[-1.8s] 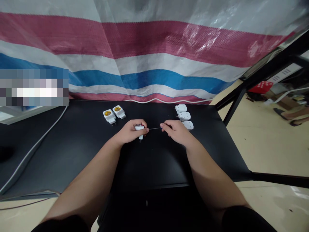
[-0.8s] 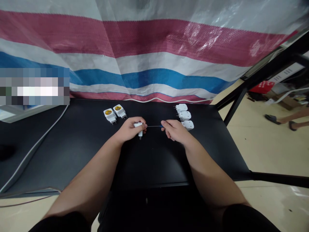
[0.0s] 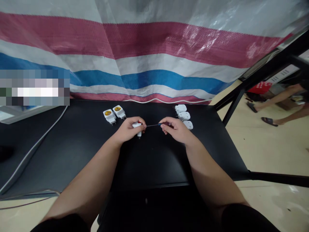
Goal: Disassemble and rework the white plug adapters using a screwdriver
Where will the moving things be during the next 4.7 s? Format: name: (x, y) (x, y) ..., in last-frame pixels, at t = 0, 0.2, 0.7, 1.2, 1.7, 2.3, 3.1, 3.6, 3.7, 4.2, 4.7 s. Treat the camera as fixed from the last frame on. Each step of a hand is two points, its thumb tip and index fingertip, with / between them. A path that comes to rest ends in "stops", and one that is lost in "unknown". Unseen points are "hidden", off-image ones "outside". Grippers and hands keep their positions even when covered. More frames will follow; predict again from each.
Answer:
white plug adapter body: (138, 128) (138, 129) (136, 128) (136, 128) (138, 130) (136, 127) (137, 128) (143, 129) (144, 129) (154, 135) (154, 134)
white adapter back cover: hidden hidden hidden hidden hidden hidden hidden (146, 130) (147, 130) (155, 134) (154, 133)
small blue-handled screwdriver: (158, 124) (158, 124) (157, 128) (158, 126) (159, 126) (158, 125) (158, 125) (162, 120) (163, 119) (163, 124) (165, 119)
left hand: (147, 126)/(145, 127) (148, 127)/(145, 129) (146, 126)/(142, 128) (146, 126)/(143, 128) (147, 132)/(145, 131) (146, 124)/(143, 126) (147, 126)/(144, 127) (151, 129)/(149, 128) (152, 131)/(151, 127) (158, 140)/(154, 135) (158, 140)/(154, 134)
right hand: (160, 125)/(159, 125) (161, 127)/(159, 124) (158, 121)/(163, 131) (159, 122)/(161, 125) (162, 122)/(161, 123) (159, 125)/(160, 126) (160, 122)/(162, 125) (166, 118)/(172, 112) (167, 116)/(172, 111) (166, 119)/(170, 112) (169, 115)/(166, 117)

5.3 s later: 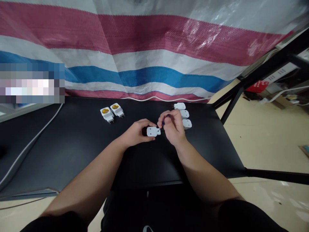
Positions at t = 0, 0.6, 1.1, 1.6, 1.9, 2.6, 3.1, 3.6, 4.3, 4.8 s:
white plug adapter body: (153, 132) (153, 135) (153, 134) (152, 135) (153, 134) (151, 135) (151, 134) (144, 126) stops
white adapter back cover: (154, 131) (154, 134) (153, 134) (153, 134) (153, 134) (152, 134) (151, 133) (144, 124) stops
small blue-handled screwdriver: (164, 124) (165, 123) (167, 124) (168, 127) (167, 123) (167, 122) (170, 122) (157, 138) (153, 133) (151, 135)
left hand: (155, 139)/(157, 128) (154, 142)/(158, 133) (154, 142)/(159, 132) (154, 142)/(158, 132) (154, 142)/(158, 133) (153, 142)/(157, 132) (151, 141)/(155, 129) (145, 130)/(148, 120) stops
right hand: (165, 118)/(166, 118) (168, 121)/(158, 120) (172, 118)/(164, 125) (173, 118)/(164, 123) (170, 117)/(163, 125) (171, 121)/(166, 122) (177, 113)/(171, 118) (150, 125)/(150, 129) (154, 128)/(157, 125) (155, 155)/(155, 158)

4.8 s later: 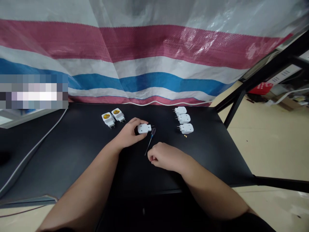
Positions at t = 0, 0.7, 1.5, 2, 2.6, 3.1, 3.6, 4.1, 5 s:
white plug adapter body: (144, 130) (144, 130) (144, 130) (145, 133) (146, 133) (148, 135) (150, 128) (146, 131) (148, 131)
white adapter back cover: (144, 128) (144, 128) (144, 128) (145, 131) (146, 132) (149, 134) (150, 125) (150, 129) (151, 129)
left hand: (146, 134)/(148, 124) (146, 134)/(148, 125) (145, 134)/(149, 124) (147, 136)/(152, 127) (147, 137)/(153, 129) (148, 138)/(156, 131) (150, 132)/(149, 122) (152, 140)/(147, 125) (150, 138)/(145, 128)
right hand: (156, 161)/(156, 164) (156, 155)/(154, 158) (156, 142)/(155, 143) (154, 132)/(153, 132) (153, 133)/(153, 132) (152, 136)/(153, 132) (151, 130)/(158, 132) (149, 135)/(155, 131) (152, 134)/(151, 130)

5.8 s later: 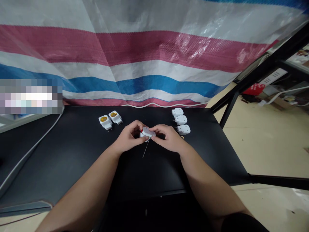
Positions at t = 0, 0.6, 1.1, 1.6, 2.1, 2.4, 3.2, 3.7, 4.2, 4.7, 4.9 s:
left hand: (148, 140)/(142, 131) (148, 140)/(142, 133) (148, 140)/(141, 133) (148, 139)/(140, 132) (147, 137)/(139, 130) (146, 138)/(145, 121) (147, 138)/(147, 124) stops
right hand: (152, 138)/(147, 131) (150, 139)/(150, 134) (150, 138)/(150, 133) (150, 136)/(148, 132) (150, 135)/(153, 130) (152, 133)/(153, 131) (153, 133)/(153, 131) (152, 133)/(153, 130) (154, 130)/(155, 129) (153, 129)/(156, 130) (152, 129)/(156, 129)

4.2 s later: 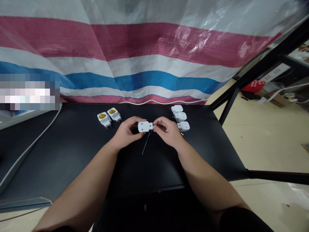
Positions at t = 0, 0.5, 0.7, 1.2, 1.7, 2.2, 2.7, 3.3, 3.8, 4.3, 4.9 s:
white plug adapter body: (145, 128) (145, 127) (144, 127) (145, 128) (151, 124) (149, 126) (147, 120) (146, 120) (145, 119) (145, 120) (146, 121)
white adapter back cover: (145, 126) (145, 126) (144, 125) (145, 127) (137, 121) (139, 124) stops
left hand: (144, 133)/(147, 122) (145, 134)/(146, 120) (145, 134)/(145, 120) (146, 135)/(146, 122) (139, 126)/(137, 117) (137, 128)/(141, 116) (145, 129)/(142, 115) (146, 131)/(143, 112) (145, 130)/(143, 112) (145, 131)/(144, 112) (146, 132)/(145, 113)
right hand: (153, 127)/(154, 126) (152, 126)/(155, 127) (151, 126)/(155, 126) (149, 128)/(152, 125) (154, 124)/(157, 124) (153, 125)/(156, 124) (150, 127)/(155, 126) (147, 129)/(150, 127) stops

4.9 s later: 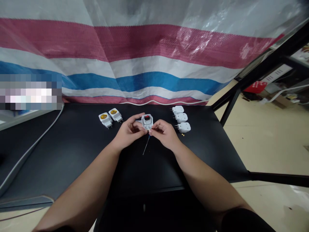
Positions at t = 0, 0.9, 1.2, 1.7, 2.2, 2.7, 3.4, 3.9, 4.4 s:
white plug adapter body: (147, 122) (145, 123) (138, 116) (138, 120) (144, 125) (144, 126) (143, 127) (143, 127) (143, 124)
white adapter back cover: (139, 124) (139, 124) (139, 124) (148, 127) (152, 127) hidden hidden hidden hidden
left hand: (147, 133)/(146, 114) (144, 132)/(146, 115) (136, 122)/(136, 111) (133, 118)/(133, 116) (143, 127)/(136, 125) (145, 130)/(144, 122) (144, 132)/(142, 124) (144, 132)/(142, 124) (144, 130)/(140, 122)
right hand: (148, 131)/(152, 129) (144, 134)/(147, 134) (143, 134)/(141, 124) (150, 129)/(148, 126) (149, 128)/(147, 120) (150, 128)/(147, 123) (149, 129)/(145, 124) (149, 129)/(145, 126) (147, 129)/(152, 131)

